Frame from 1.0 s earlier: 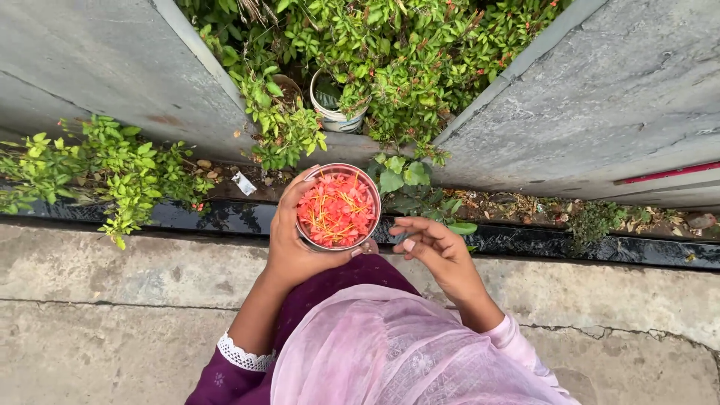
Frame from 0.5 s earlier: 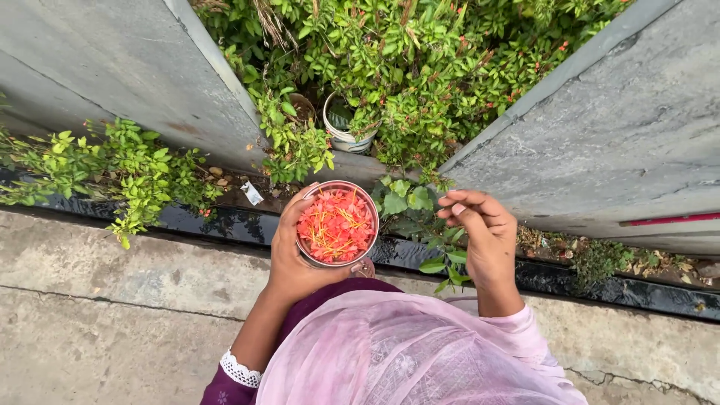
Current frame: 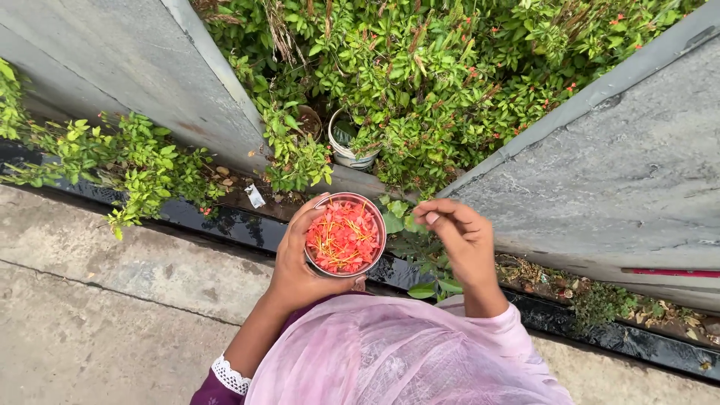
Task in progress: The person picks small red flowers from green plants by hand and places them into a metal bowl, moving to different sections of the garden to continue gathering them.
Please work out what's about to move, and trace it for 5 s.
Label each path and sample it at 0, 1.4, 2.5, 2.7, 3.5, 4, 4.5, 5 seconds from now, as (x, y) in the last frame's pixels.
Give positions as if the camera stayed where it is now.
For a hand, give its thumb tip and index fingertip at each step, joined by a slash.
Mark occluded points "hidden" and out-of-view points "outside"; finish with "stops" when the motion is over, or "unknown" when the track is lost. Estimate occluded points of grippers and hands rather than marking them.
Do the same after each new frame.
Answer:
metal bowl of red flowers: (343, 235) (335, 199) (373, 79) (372, 85) (329, 99) (330, 98) (345, 76) (362, 26)
left hand: (359, 280)/(323, 208) (356, 244)/(308, 172) (383, 111)/(353, 62) (384, 114)/(354, 70) (345, 130)/(310, 80) (346, 133)/(313, 78) (363, 107)/(330, 60) (384, 54)/(344, 11)
right hand: (432, 218)/(423, 208) (638, 124)/(630, 89) unknown

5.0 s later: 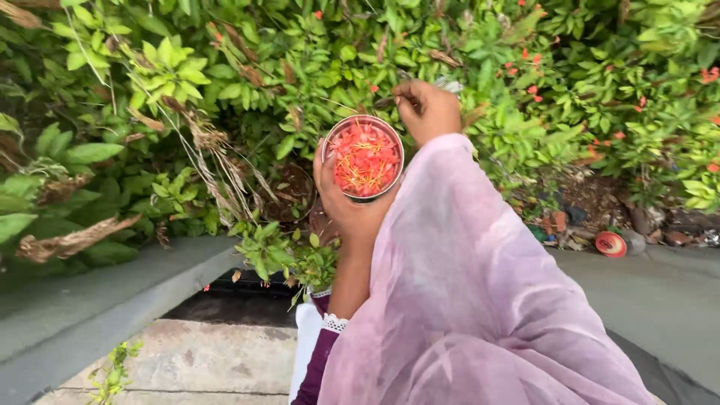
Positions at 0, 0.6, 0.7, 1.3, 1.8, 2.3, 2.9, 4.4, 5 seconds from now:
metal bowl of red flowers: (362, 156) (349, 134) (350, 136) (362, 140) (398, 146) (469, 184) (530, 221) (500, 187) (491, 176)
left hand: (400, 176)/(335, 153) (394, 154)/(318, 132) (394, 155)/(318, 133) (401, 163)/(331, 134) (431, 173)/(371, 139) (483, 209)/(452, 173) (535, 252)/(518, 208) (516, 227)/(483, 174) (509, 217)/(471, 162)
right hand: (401, 101)/(398, 93) (386, 109)/(387, 100) (388, 108)/(389, 100) (390, 101)/(392, 98) (432, 107)/(431, 102) (484, 198)/(488, 190) (544, 236)/(549, 228) (562, 79)/(571, 68) (532, 66)/(541, 54)

